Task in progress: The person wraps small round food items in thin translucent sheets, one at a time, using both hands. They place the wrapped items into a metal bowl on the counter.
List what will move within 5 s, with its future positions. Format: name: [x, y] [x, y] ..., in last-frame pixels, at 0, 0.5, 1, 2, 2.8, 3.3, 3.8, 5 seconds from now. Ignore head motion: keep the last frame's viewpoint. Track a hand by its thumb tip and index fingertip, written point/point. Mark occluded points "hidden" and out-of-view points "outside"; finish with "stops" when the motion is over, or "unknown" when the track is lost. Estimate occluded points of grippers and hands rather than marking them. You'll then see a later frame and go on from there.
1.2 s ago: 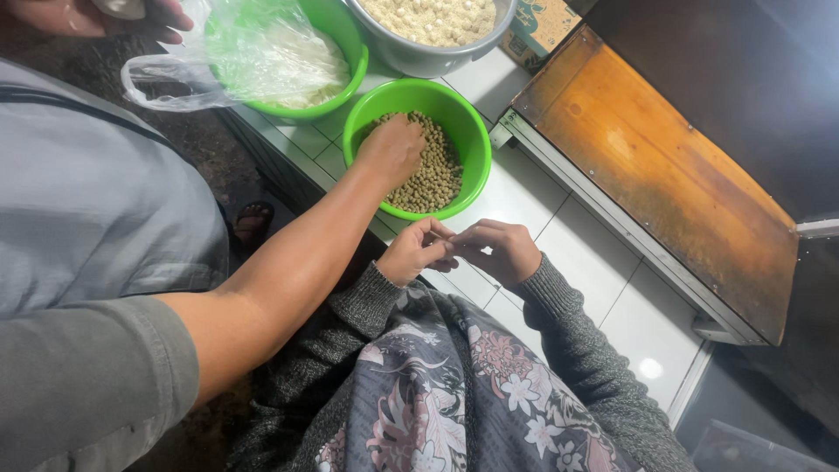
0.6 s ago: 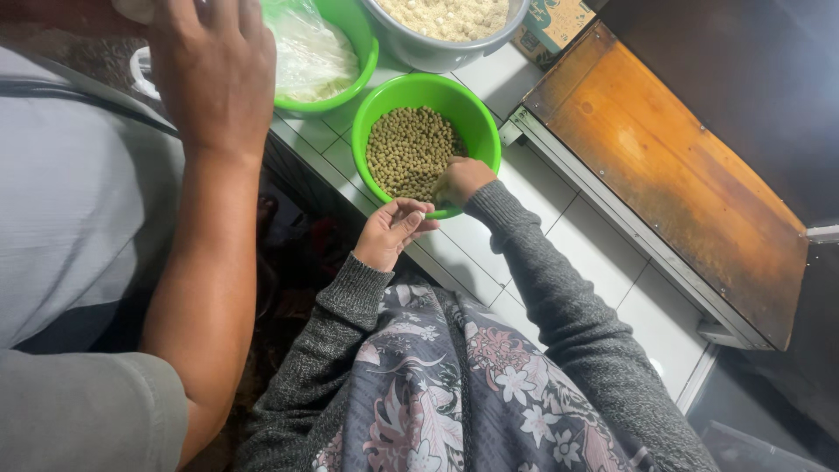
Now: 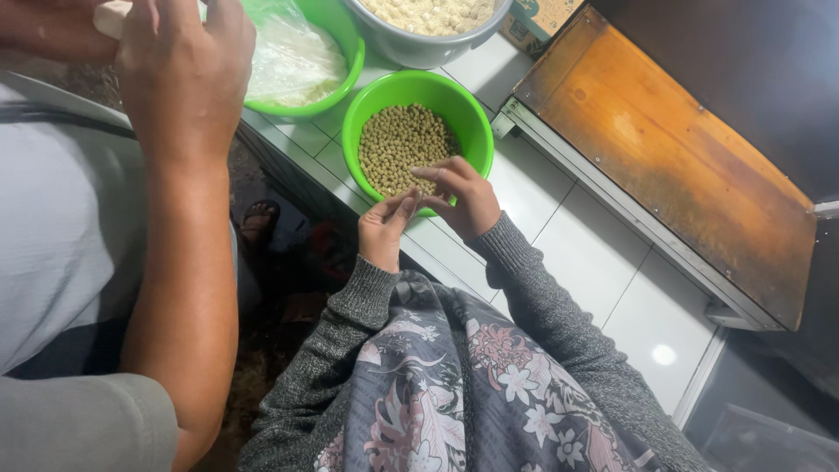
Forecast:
small pale thin wrapper: hidden hidden hidden hidden [376, 191] [406, 191] [412, 201] [420, 216]
left hand: [412, 202]/[414, 189] [413, 207]/[413, 199] [412, 198]/[424, 192] [411, 209]/[410, 223] [373, 210]/[373, 189] [401, 202]/[407, 189] [403, 209]/[402, 196] [407, 216]/[412, 201]
right hand: [424, 203]/[420, 182] [427, 212]/[425, 199] [446, 136]/[442, 147] [459, 220]/[464, 207] [420, 171]/[417, 162] [419, 202]/[414, 177] [419, 213]/[418, 199] [433, 233]/[425, 224]

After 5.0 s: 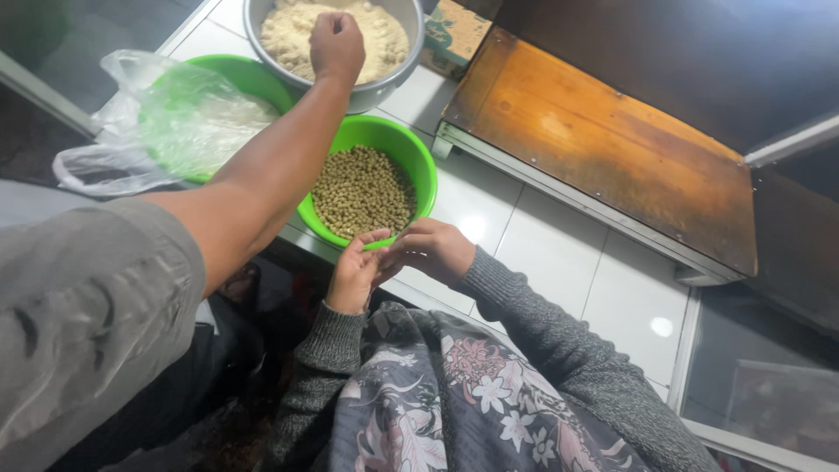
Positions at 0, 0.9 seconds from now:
left hand: [379, 250]/[382, 236] [333, 69]/[335, 60]
right hand: [401, 260]/[393, 254] [362, 231]/[356, 221]

